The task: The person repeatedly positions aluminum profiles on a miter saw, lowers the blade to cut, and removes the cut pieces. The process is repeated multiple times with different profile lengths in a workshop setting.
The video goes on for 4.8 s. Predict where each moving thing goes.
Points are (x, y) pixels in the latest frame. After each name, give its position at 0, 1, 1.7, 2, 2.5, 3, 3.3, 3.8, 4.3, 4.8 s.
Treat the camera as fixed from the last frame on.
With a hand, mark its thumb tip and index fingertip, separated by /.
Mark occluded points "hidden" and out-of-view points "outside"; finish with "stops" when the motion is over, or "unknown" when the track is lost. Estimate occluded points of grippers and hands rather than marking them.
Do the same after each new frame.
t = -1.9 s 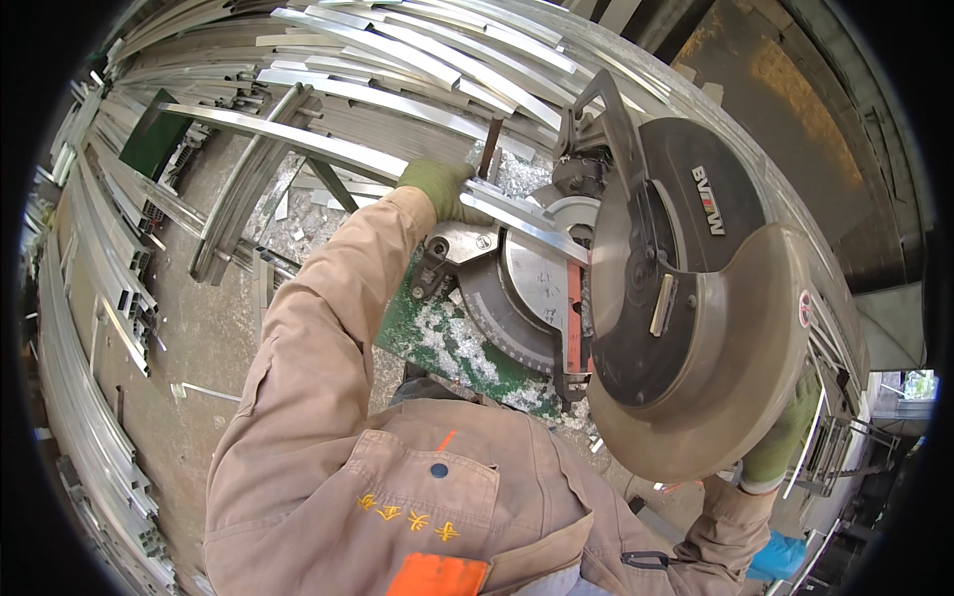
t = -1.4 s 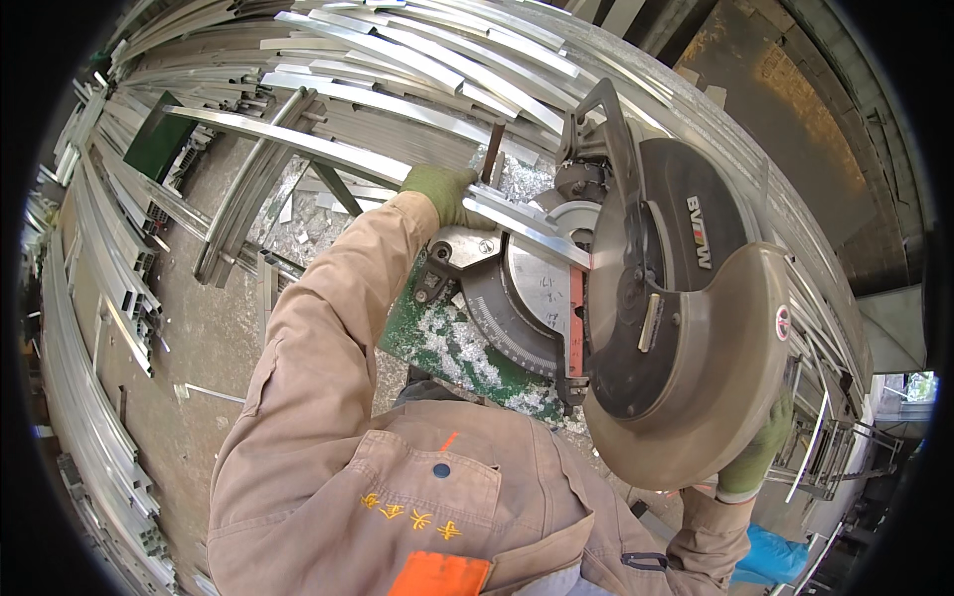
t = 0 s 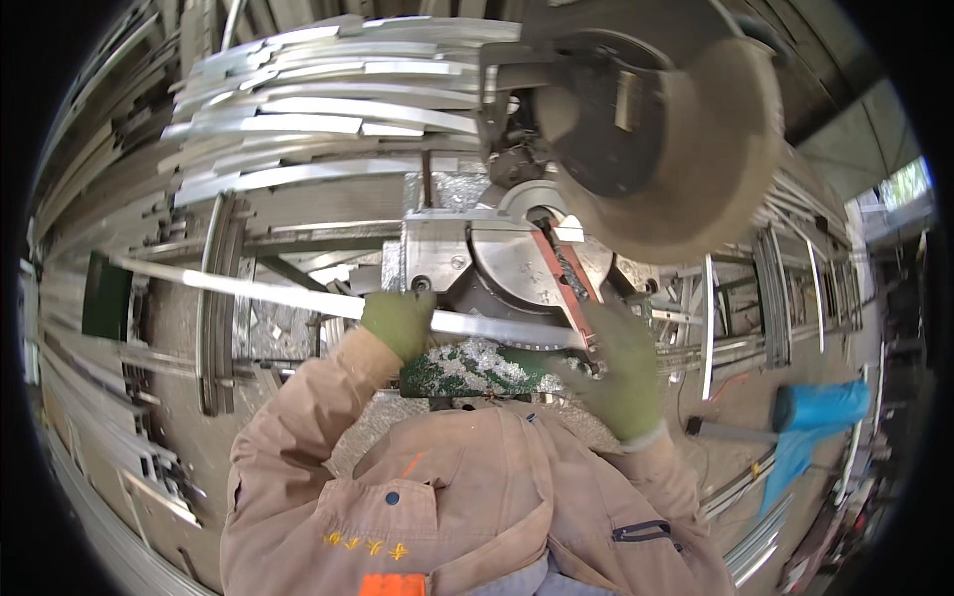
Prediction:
long aluminum profile: (320, 302) (832, 295) (732, 255) (722, 242) stops
long aluminum profile: hidden hidden hidden (342, 500) (295, 437) (284, 444) (297, 452) (349, 512) (382, 491) (458, 362)
small aluminum offcut: (568, 229) (568, 229) (568, 229) (568, 229) (568, 229) (568, 229) (568, 229) (568, 229) (682, 257) hidden
left hand: (456, 340)/(420, 306) (587, 443)/(610, 432) (538, 436)/(547, 425) (494, 434)/(484, 423) (293, 428)/(285, 436) (287, 428)/(298, 429) (303, 438)/(316, 447) (432, 447)/(397, 457) (460, 425)/(408, 438) (507, 326)/(451, 306)
right hand: (563, 363)/(580, 333) (729, 380)/(718, 389) (706, 318)/(711, 332) (718, 311)/(721, 326) (723, 360)/(721, 372) (639, 378)/(635, 386) (525, 405)/(528, 406) (552, 276)/(571, 260) (661, 264)/(683, 258) (589, 306)/(604, 277)

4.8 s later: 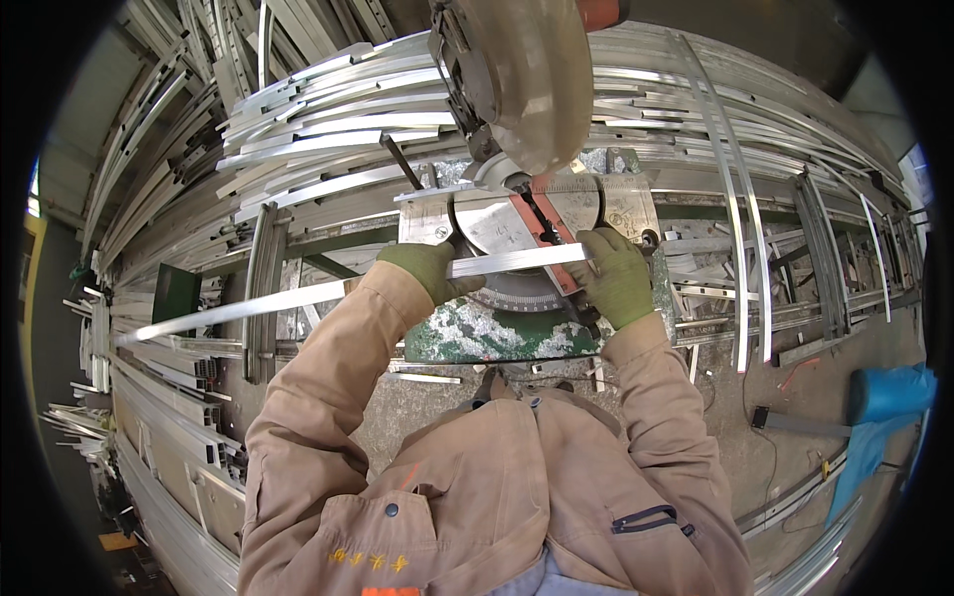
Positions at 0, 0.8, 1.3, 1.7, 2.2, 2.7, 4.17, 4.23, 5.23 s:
long aluminum profile: (355, 285) (334, 228) (345, 213) (345, 213) (349, 211) (384, 218) (372, 216) (367, 217) (345, 220)
miter saw with pivoting head: (522, 67) (522, 67) (522, 67) (522, 67) (522, 67) (522, 67) (501, 65) (500, 64) (557, 71)
left hand: (479, 287)/(434, 273) (407, 244)/(388, 231) (394, 232)/(373, 227) (412, 230)/(380, 202) (430, 225)/(398, 200) (423, 227)/(394, 203) (419, 225)/(394, 201) (422, 224)/(395, 200) (430, 224)/(401, 199)
right hand: (570, 264)/(584, 233) (566, 220)/(586, 195) (560, 205)/(574, 201) (554, 205)/(572, 205) (548, 198)/(569, 203) (639, 278)/(646, 268) (584, 337)/(607, 277) (585, 337)/(608, 276) (597, 333)/(619, 267)

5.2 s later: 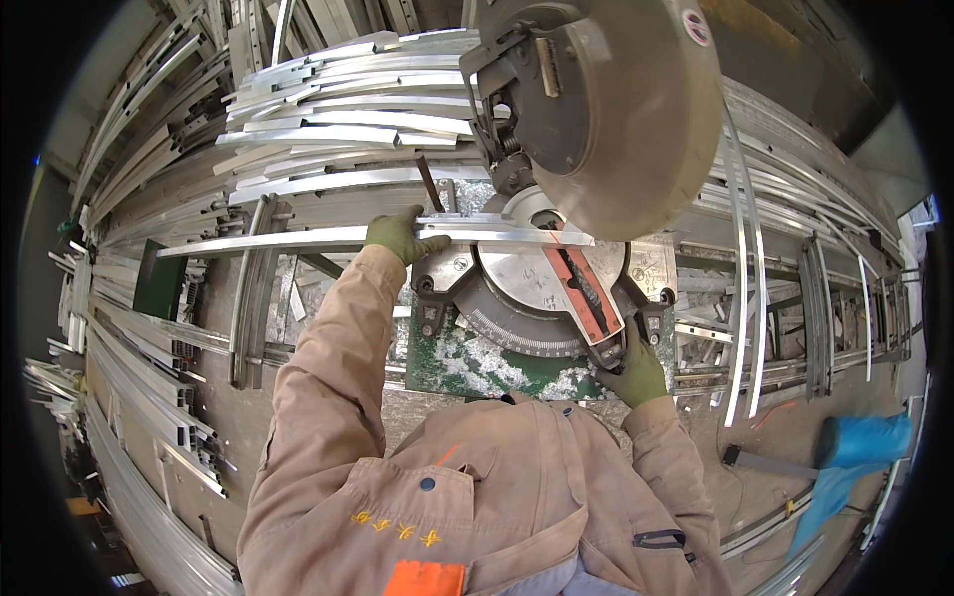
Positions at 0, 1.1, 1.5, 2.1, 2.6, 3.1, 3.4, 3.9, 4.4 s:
miter saw with pivoting head: (604, 104) (609, 76) (638, 113) (659, 198) (656, 202) (659, 199) (660, 188) (655, 172) (655, 164)
right hand: (601, 377)/(631, 316) (778, 36)/outside (707, 28)/outside (741, 229)/(738, 174) (731, 215)/(731, 161) (732, 192)/(756, 139) (700, 310)/(736, 274) (598, 382)/(624, 340) (606, 370)/(625, 337)

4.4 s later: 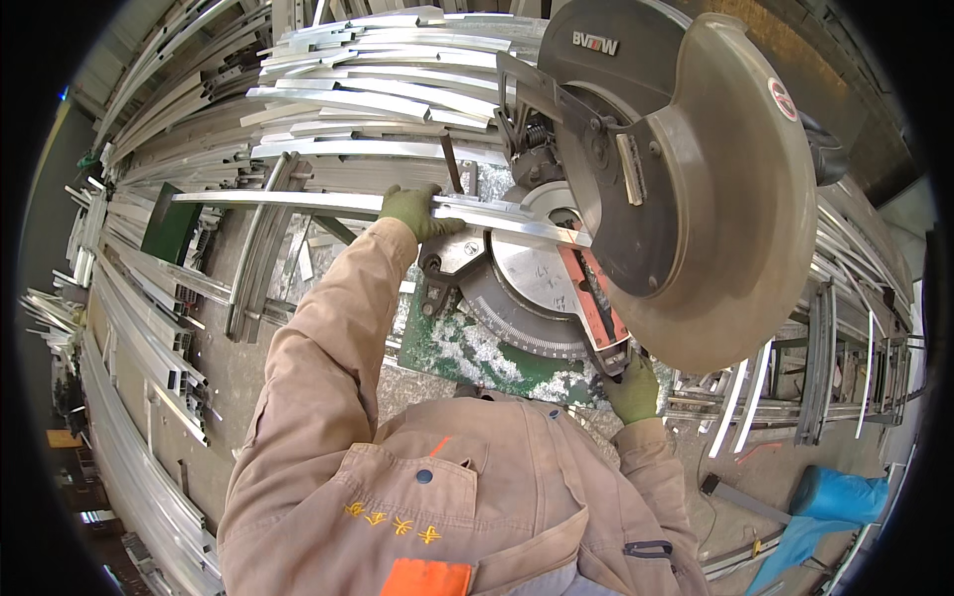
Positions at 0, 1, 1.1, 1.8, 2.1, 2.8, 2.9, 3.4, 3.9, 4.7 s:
miter saw with pivoting head: (683, 179) (693, 183) (691, 183) (681, 176) (691, 216) (665, 228) (667, 226) (669, 238) (677, 225) (691, 226)
right hand: (601, 378)/(625, 348) (607, 383)/(630, 350) (609, 384)/(630, 350) (773, 172)/(760, 107) (772, 245)/(779, 187) (749, 247)/(760, 191) (752, 247)/(764, 192) (756, 264)/(764, 215) (759, 287)/(770, 228) (764, 260)/(772, 202)

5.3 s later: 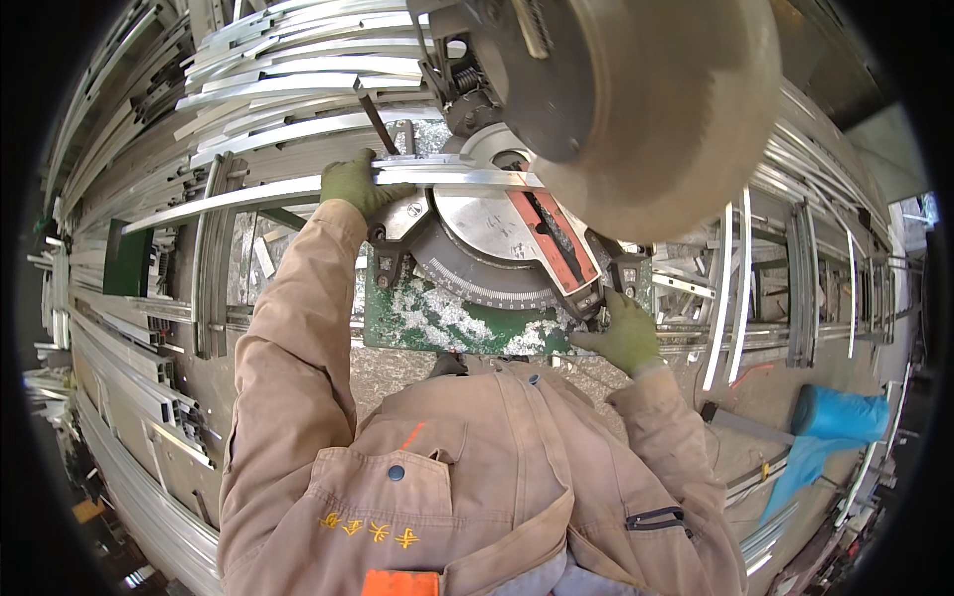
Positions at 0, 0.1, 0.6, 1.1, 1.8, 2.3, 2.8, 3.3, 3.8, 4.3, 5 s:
miter saw with pivoting head: (619, 82) (606, 77) (532, 72) (520, 65) (554, 56) (578, 52) outside (639, 108) (639, 154) (641, 163) (642, 113)
right hand: (575, 338)/(606, 296) (571, 327)/(600, 297) (575, 324)/(597, 282) (584, 319)/(598, 283) stops

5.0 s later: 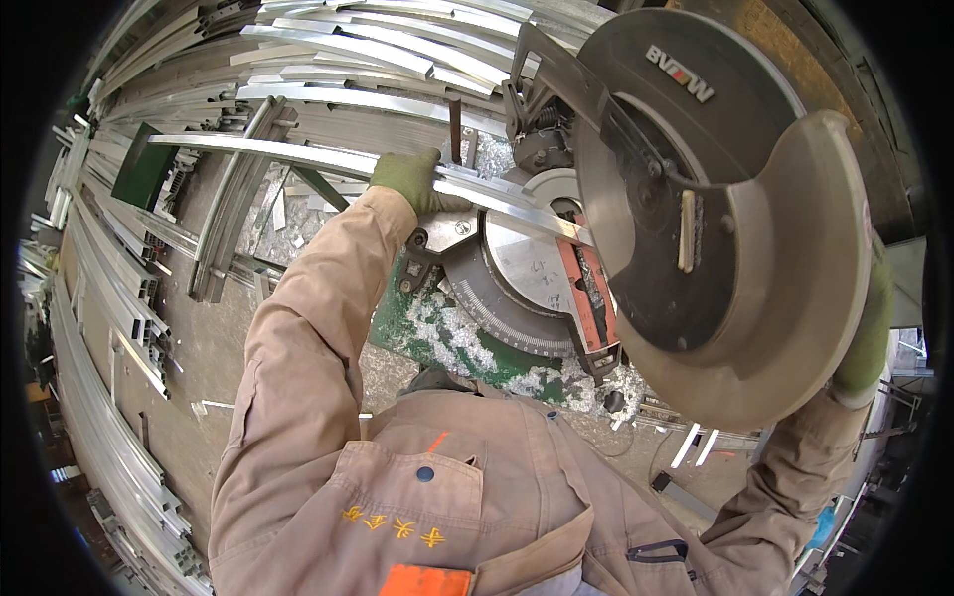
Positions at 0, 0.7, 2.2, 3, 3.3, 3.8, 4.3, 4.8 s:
long aluminum profile: (367, 165) (365, 166) (364, 164) (360, 165) (361, 165) (361, 164) (353, 164) (330, 225)
miter saw with pivoting head: (718, 223) (702, 252) (700, 255) (692, 260) (685, 271) (673, 282) (716, 216) (715, 140)
left hand: (466, 212)/(432, 162) (466, 213)/(431, 163) (466, 210)/(430, 162) (466, 212)/(431, 163) (466, 212)/(432, 162) (469, 213)/(430, 162) (474, 216)/(441, 156) (434, 300)/(401, 253)
right hand: (829, 250)/(824, 212) (797, 296)/(802, 258) (771, 313)/(787, 274) (760, 327)/(778, 287) (749, 334)/(765, 300) (730, 345)/(749, 318) (845, 249)/(866, 211) (623, 388)/(654, 361)

